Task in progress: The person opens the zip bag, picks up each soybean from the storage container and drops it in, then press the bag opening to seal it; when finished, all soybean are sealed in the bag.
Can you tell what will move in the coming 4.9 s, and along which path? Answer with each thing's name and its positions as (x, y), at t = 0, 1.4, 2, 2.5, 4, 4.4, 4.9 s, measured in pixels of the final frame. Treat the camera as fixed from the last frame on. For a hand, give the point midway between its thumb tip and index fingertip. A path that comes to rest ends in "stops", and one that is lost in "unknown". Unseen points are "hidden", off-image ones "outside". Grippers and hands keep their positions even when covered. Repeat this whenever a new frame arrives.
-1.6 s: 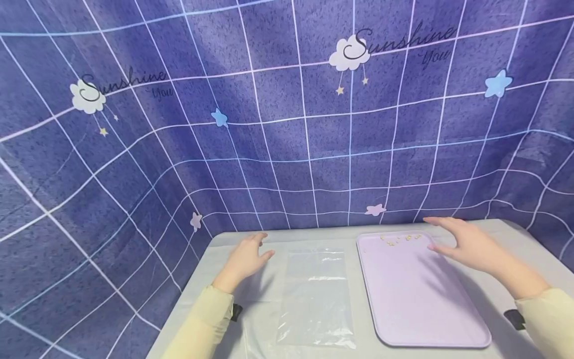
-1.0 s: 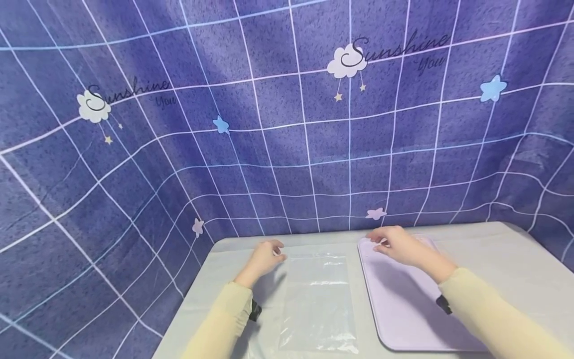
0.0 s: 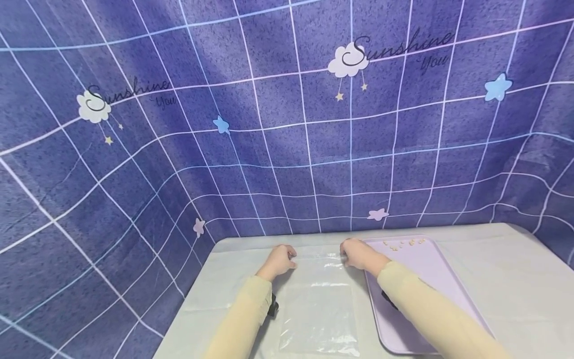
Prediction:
clear plastic zip bag: (319, 303) (325, 304) (327, 313) (329, 316) (330, 308) (331, 314) (326, 321)
left hand: (290, 261) (313, 254) (317, 259) (323, 268) (322, 286) (323, 311) (326, 300)
right hand: (339, 262) (342, 260) (344, 270) (329, 271) (343, 259) (346, 258) (339, 260)

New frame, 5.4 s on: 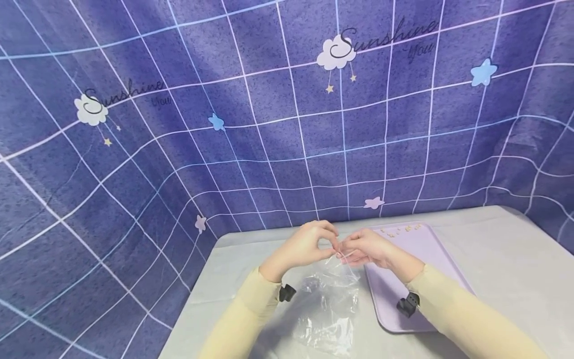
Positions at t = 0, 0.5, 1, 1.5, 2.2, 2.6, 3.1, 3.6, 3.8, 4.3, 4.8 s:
soybean: hidden hidden hidden hidden (390, 237) (378, 234) (331, 252) hidden hidden hidden hidden
left hand: (329, 251) (314, 253) stops
right hand: (333, 247) (335, 249) (350, 238) (376, 233) (386, 236) (370, 232) (325, 252) (333, 233) (348, 227) (359, 240) (361, 242)

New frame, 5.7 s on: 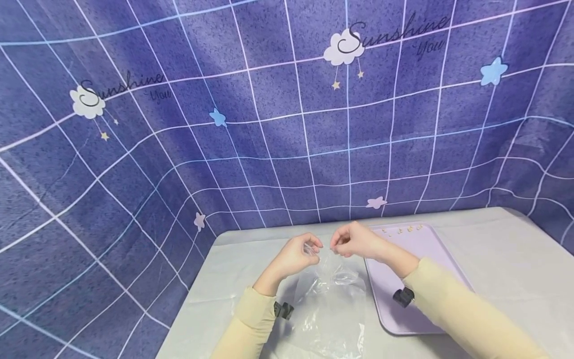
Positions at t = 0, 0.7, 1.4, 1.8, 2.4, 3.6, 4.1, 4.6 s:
soybean: (333, 249) (324, 261) hidden hidden hidden hidden hidden hidden
soybean: hidden hidden hidden hidden (388, 236) (329, 257) (330, 254) hidden
right hand: (329, 251) (320, 264) (358, 227) (380, 232) (385, 234) (325, 257) (326, 255) (347, 233)

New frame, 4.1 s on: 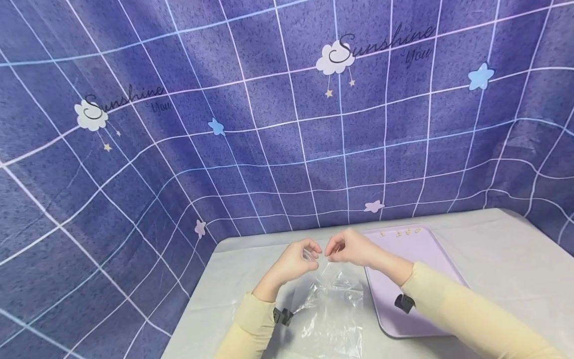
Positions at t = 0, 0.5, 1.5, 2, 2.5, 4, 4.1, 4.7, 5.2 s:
soybean: (382, 233) (383, 235) (384, 237) (366, 242) (362, 248) hidden hidden hidden hidden
right hand: (324, 258) (345, 236) (379, 235) (362, 243) (357, 248) (333, 243) (344, 232) (386, 229) (395, 229)

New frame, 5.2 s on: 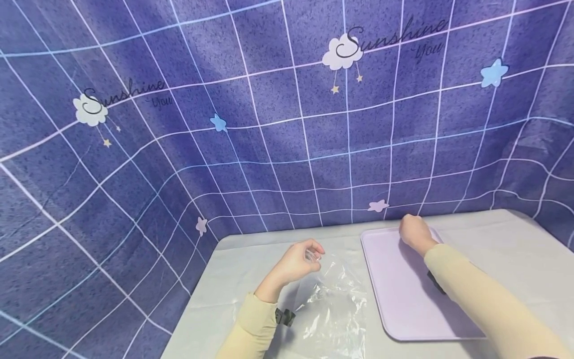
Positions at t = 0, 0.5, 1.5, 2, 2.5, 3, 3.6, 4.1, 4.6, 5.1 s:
soybean: (403, 236) (382, 228) (332, 266) hidden hidden hidden hidden hidden hidden hidden
soybean: hidden hidden hidden hidden hidden (403, 235) (386, 234) (342, 248) (334, 261) hidden
right hand: (400, 230) (377, 228) (326, 264) (352, 232) (395, 227) (398, 229) (380, 233) (336, 249) (329, 259) (401, 231)

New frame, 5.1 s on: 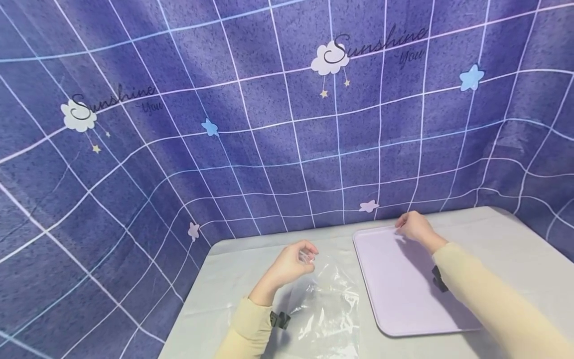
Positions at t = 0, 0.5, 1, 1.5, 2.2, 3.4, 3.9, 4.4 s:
soybean: hidden (402, 234) (381, 232) (329, 256) hidden hidden hidden hidden
soybean: hidden hidden hidden hidden hidden (398, 232) (394, 230) (357, 229)
right hand: (391, 230) (398, 234) (374, 234) (326, 257) (327, 253) (395, 229) (390, 230) (352, 229)

